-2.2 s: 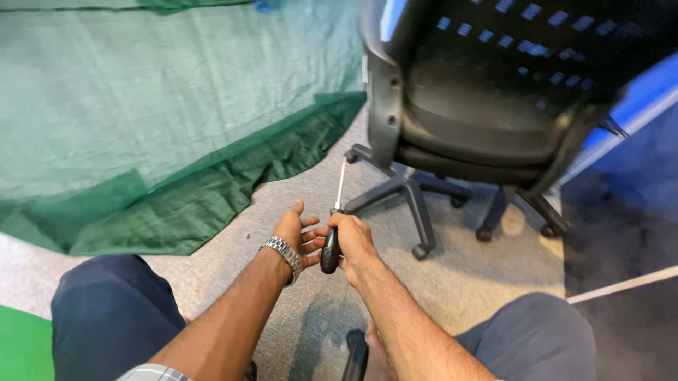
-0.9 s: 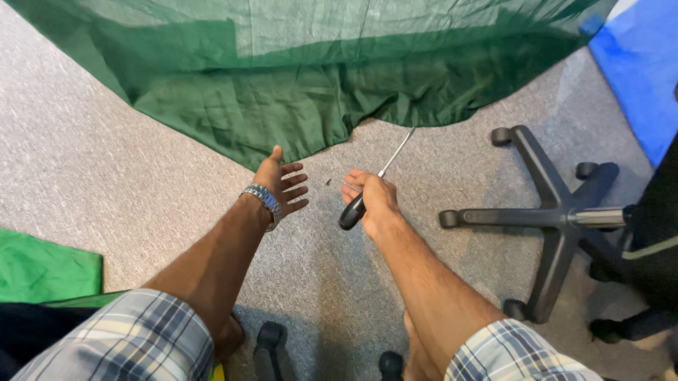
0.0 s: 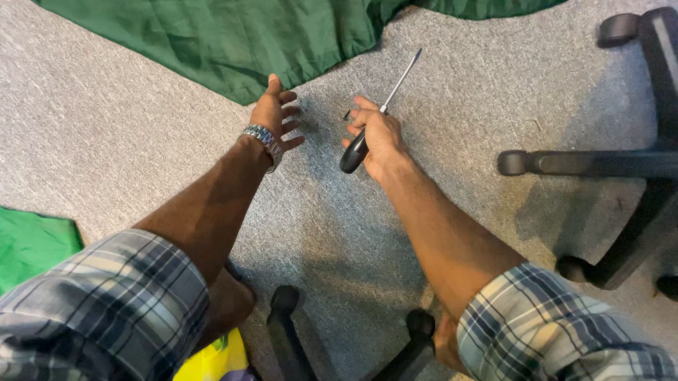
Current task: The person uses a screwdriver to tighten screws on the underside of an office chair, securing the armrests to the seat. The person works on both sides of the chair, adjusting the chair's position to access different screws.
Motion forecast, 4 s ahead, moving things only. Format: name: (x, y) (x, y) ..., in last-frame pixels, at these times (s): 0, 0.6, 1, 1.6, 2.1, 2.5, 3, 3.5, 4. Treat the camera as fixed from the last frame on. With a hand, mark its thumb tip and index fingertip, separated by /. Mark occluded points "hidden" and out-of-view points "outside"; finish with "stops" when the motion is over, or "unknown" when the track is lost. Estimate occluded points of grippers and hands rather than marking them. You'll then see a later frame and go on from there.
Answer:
black-handled screwdriver: (380, 112) (355, 104) (362, 118) (466, 253) outside hidden hidden hidden hidden
small screw: (346, 115) (329, 118) hidden hidden hidden hidden hidden hidden hidden
black office chair with slotted back: (646, 169) (646, 169) (646, 169) (646, 169) (646, 169) (646, 169) (646, 169) (646, 169) outside
left hand: (272, 75)/(294, 93) (305, 79)/(325, 103) (309, 86)/(327, 114) (406, 213)/(406, 210) outside/(645, 349) outside outside unknown
right hand: (357, 117)/(358, 98) (334, 105)/(330, 102) (338, 110)/(328, 108) (432, 240)/(433, 219) outside unknown

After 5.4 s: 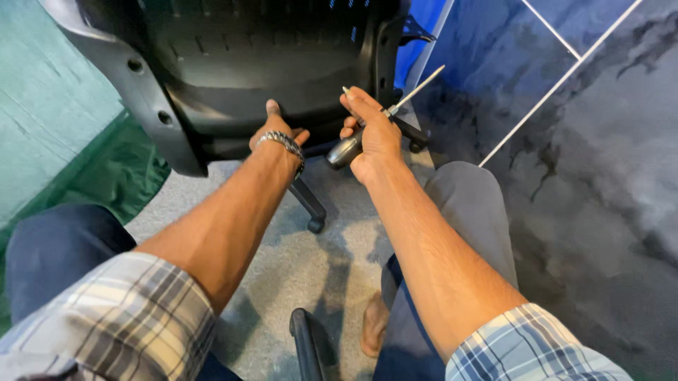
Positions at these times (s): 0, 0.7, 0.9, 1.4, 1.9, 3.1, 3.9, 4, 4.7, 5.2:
black-handled screwdriver: (386, 114) (374, 130) (363, 123) (364, 120) (365, 121) (357, 103) (357, 116) (360, 118) (359, 100) (365, 106)
small screw: (345, 90) (337, 103) (326, 101) (326, 101) (330, 101) (330, 100) (331, 99) (332, 101) hidden hidden
black office chair with slotted back: (265, 58) (228, 36) (211, 32) (214, 25) (220, 21) stops
left hand: (269, 99)/(286, 125) (195, 96)/(212, 124) (179, 93)/(200, 123) (306, 118)/(308, 128) (313, 121)/(310, 125) (323, 113)/(316, 123) (319, 110)/(310, 126) (316, 102)/(313, 120) (298, 81)/(308, 101) (296, 78)/(305, 93)
right hand: (352, 93)/(353, 89) (339, 108)/(342, 105) (329, 108)/(332, 105) (330, 107)/(330, 106) (333, 106)/(333, 105) (332, 102)/(335, 101) (332, 105)/(360, 98) (333, 103)/(356, 98) (336, 95)/(340, 94) (337, 97)/(339, 99)

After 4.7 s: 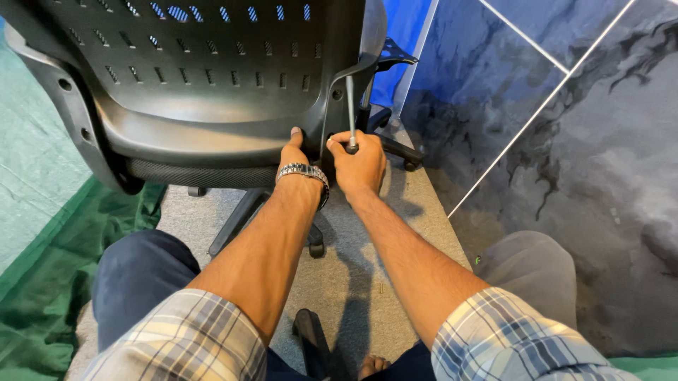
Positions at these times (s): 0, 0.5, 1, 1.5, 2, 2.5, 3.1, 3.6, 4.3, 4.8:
black-handled screwdriver: (353, 144) (358, 150) (355, 149) (363, 150) (340, 184) (336, 186) (338, 188) (343, 183) stops
left hand: (293, 128)/(304, 144) (291, 127)/(301, 139) (305, 139)/(304, 150) (320, 145)/(304, 155) (327, 139)/(328, 160) (337, 151)/(344, 151) (332, 153)/(341, 153) (333, 167)/(341, 181) stops
right hand: (330, 141)/(334, 140) (330, 144)/(333, 144) (329, 142)/(342, 140) (336, 150)/(363, 133) (329, 197)/(347, 170) (331, 187)/(341, 176) (334, 195)/(343, 178) (349, 183)/(342, 180) (329, 189)/(346, 185) (332, 182)/(345, 178)

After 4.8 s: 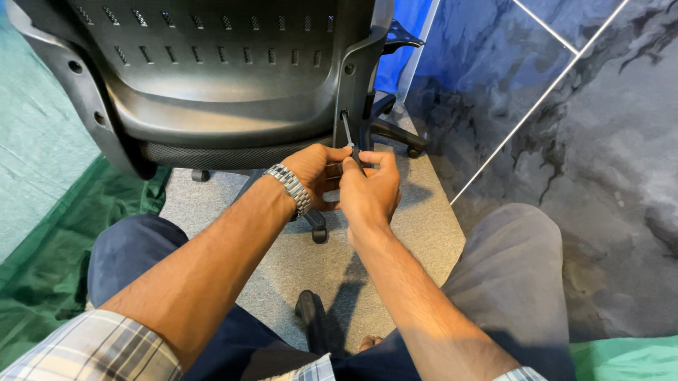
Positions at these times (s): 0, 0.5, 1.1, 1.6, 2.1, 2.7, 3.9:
black-handled screwdriver: (355, 157) (368, 154) (373, 150) (380, 140) (386, 136) (377, 142) (373, 152)
left hand: (351, 147)/(352, 160) (366, 139)/(363, 155) (356, 140)/(359, 145) (362, 121)/(366, 130) (360, 113)/(364, 119) stops
right hand: (347, 159)/(360, 156) (376, 148)/(368, 154) (366, 160)/(377, 148) (376, 148)/(387, 140) (385, 144)/(393, 137) (384, 140)/(377, 138) (363, 153)/(365, 154)

